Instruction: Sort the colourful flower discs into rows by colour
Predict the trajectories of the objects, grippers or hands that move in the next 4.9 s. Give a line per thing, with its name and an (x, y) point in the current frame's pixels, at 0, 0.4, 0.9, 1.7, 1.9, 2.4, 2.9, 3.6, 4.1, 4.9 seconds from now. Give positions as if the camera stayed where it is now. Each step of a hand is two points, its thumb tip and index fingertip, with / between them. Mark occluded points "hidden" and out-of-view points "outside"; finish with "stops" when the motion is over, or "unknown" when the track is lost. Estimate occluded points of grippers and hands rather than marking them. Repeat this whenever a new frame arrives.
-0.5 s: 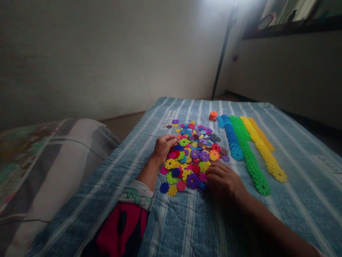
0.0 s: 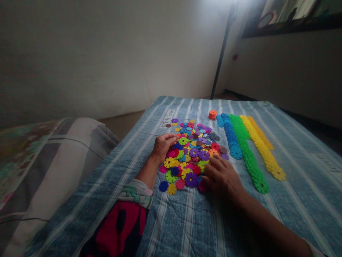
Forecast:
yellow flower disc: (203, 166) (203, 166) (203, 167) (188, 168) (188, 170) (190, 174) (188, 174) (188, 174) (210, 159) (282, 171)
right hand: (204, 176)/(203, 170) (205, 172)/(205, 173) (205, 165)/(207, 167) (193, 167)/(191, 170) (191, 169)/(187, 170) (191, 176)/(189, 174) (188, 180)/(187, 176) (192, 175)/(190, 176) (208, 160)/(205, 162) (283, 171)/(274, 169)

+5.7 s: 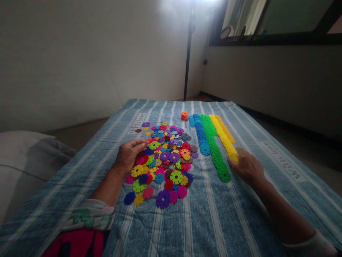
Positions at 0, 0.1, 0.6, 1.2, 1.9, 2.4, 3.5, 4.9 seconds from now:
yellow flower disc: hidden hidden hidden hidden (160, 174) (162, 173) (167, 154) (143, 171)
right hand: (229, 158)/(234, 153) (230, 157)/(233, 152) (230, 157)/(233, 152) (230, 155)/(235, 153) (159, 186)/(160, 185) (158, 187)/(158, 181) (169, 157)/(172, 160) (145, 177)/(138, 175)

